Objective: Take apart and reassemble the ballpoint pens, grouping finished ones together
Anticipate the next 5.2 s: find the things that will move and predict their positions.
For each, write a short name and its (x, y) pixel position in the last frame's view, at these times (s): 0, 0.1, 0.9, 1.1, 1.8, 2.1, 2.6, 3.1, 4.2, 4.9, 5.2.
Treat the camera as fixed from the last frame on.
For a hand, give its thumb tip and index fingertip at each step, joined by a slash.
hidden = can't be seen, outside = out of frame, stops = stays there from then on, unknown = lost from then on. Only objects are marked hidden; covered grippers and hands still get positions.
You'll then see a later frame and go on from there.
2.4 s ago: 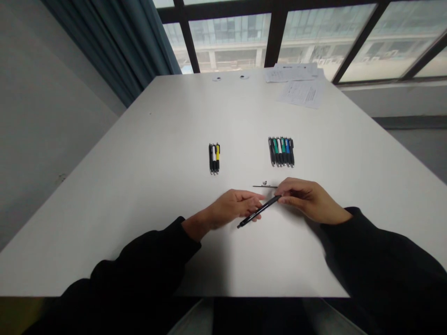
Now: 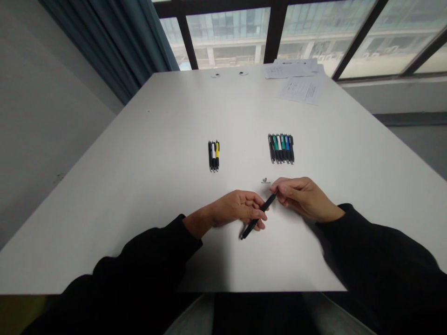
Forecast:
small pen spring: (265, 182) (265, 182) (265, 182) (267, 183) (278, 186) (277, 187) (277, 189) (274, 194) hidden hidden hidden
silver cone pen tip: (265, 180) (265, 180) (265, 180) (265, 180) (265, 180) (265, 180) (265, 180) (265, 180) (276, 191) (276, 194) (276, 197)
right hand: (277, 189)/(273, 195) (274, 192)/(268, 195) (271, 188)/(270, 182) (270, 185)/(269, 184) (279, 181)/(287, 195) (279, 183)/(287, 196) (278, 184)/(284, 194) (273, 196)/(271, 198) (277, 191)/(276, 193) (277, 196)/(276, 195) (277, 199)/(275, 198)

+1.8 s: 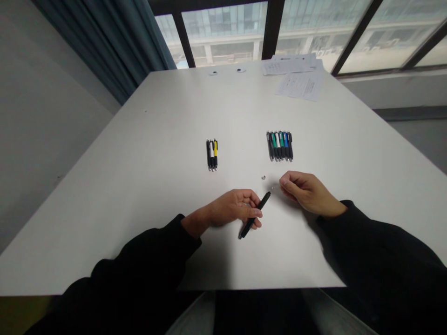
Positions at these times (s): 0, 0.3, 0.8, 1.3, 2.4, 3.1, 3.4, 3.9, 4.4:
silver cone pen tip: (263, 177) (263, 177) (263, 177) (263, 177) (274, 189) (274, 191) (274, 195) stops
right hand: (278, 179)/(285, 193) (278, 181)/(286, 194) (277, 181)/(283, 192) (271, 194)/(270, 196) (276, 189)/(274, 191) (275, 194)/(274, 193) (276, 197)/(274, 196) stops

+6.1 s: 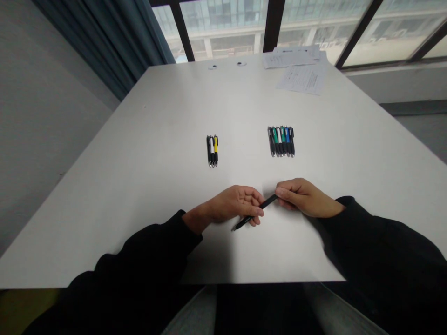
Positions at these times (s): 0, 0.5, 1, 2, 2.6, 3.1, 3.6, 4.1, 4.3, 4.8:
black ballpoint pen barrel: (254, 212) (256, 178) (267, 196) (258, 161) (264, 142) stops
yellow ballpoint pen barrel: (216, 150) (216, 150) (216, 150) (216, 150) (216, 150) (216, 150) (214, 150) (224, 154) (238, 161) (251, 164)
silver cone pen tip: (272, 205) (267, 214) (261, 224) hidden hidden hidden hidden hidden hidden hidden
silver cone pen tip: (217, 165) (217, 165) (217, 165) (217, 165) (217, 165) (217, 165) hidden hidden hidden (229, 166)
left hand: (266, 213)/(264, 205) (252, 178)/(253, 177) (274, 218)/(268, 208) (255, 174)/(246, 174) (256, 178)/(250, 183) (257, 178)/(250, 184) (222, 168)/(217, 159) (222, 168)/(224, 165) (224, 168)/(227, 167) (232, 167)/(229, 164)
right hand: (272, 194)/(285, 206) (278, 177)/(279, 175) (268, 164)/(267, 181) (260, 178)/(265, 182) (266, 157)/(272, 162) (267, 155)/(273, 161) (262, 163)/(270, 170) (259, 166)/(269, 173) (259, 166)/(263, 166) (275, 166)/(274, 164)

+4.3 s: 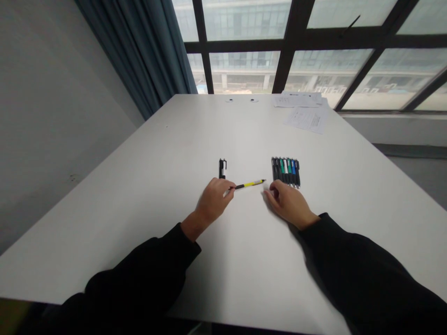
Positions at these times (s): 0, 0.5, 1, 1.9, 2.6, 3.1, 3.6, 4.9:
yellow ballpoint pen barrel: (247, 185) (260, 190) (260, 188) (260, 190) (260, 193) (271, 216) (238, 210) (235, 213)
silver cone pen tip: hidden (239, 189) (237, 185) (237, 187) (236, 190) (253, 240) (264, 219) (262, 215)
left hand: (232, 190)/(236, 189) (242, 190)/(238, 187) (238, 185)/(236, 185) (236, 183)/(236, 190) (235, 183)/(234, 197) (263, 235)/(264, 235) (261, 223)/(256, 216) (257, 210)/(251, 229)
right hand: (266, 192)/(270, 192) (282, 194)/(280, 192) (283, 191)/(282, 191) (284, 191)/(284, 203) (283, 190)/(288, 207) (282, 190)/(289, 209) (264, 215)/(268, 232) (261, 218)/(263, 223)

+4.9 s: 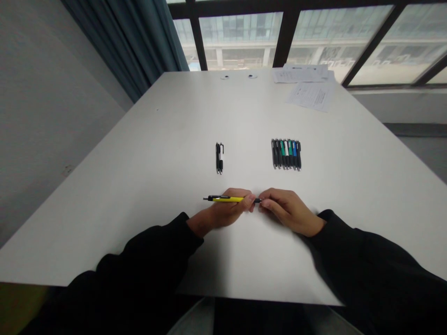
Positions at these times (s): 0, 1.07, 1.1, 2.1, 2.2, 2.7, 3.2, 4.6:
yellow ballpoint pen barrel: (232, 199) (233, 197) (233, 197) (230, 183) (230, 183) (232, 184) (232, 184) (227, 179)
silver cone pen tip: (261, 200) (263, 200) (263, 200) (266, 198) (266, 197) (266, 191) hidden (266, 189)
small pen spring: hidden hidden hidden (259, 193) (259, 193) (261, 193) (262, 194) (268, 191)
left hand: (256, 195)/(250, 213) (255, 193)/(253, 212) (255, 193)/(254, 212) (253, 188)/(245, 189) (253, 188)/(244, 189) (255, 189)/(246, 189) (255, 189)/(246, 189) (249, 183)/(240, 186)
right hand: (260, 203)/(262, 208) (263, 206)/(264, 205) (263, 206)/(265, 206) (264, 201)/(264, 201) (265, 199)/(263, 198) (268, 191)/(261, 186) (265, 198)/(263, 196) (271, 194)/(271, 194)

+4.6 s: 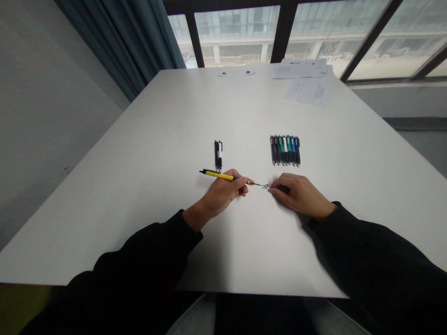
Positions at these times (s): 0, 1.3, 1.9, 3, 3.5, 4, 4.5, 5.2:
yellow ballpoint pen barrel: (226, 177) (230, 180) (222, 174) (230, 181) (250, 184) (265, 192) (265, 189) (267, 189)
thin ink refill: (258, 184) (261, 187) (266, 190) (267, 190) (266, 189) (266, 188) hidden hidden
left hand: (248, 180)/(240, 183) (253, 183)/(245, 186) (245, 174)/(236, 178) (255, 184)/(249, 185) (246, 178)/(242, 179) (255, 196)/(259, 192) (254, 192)/(256, 186) (250, 186)/(249, 185)
right hand: (271, 190)/(271, 191) (270, 194)/(267, 194) (281, 194)/(282, 195) (275, 195)/(276, 189) (275, 194)/(275, 189) (286, 195)/(285, 194) (286, 194)/(286, 193) (287, 193)/(288, 190)

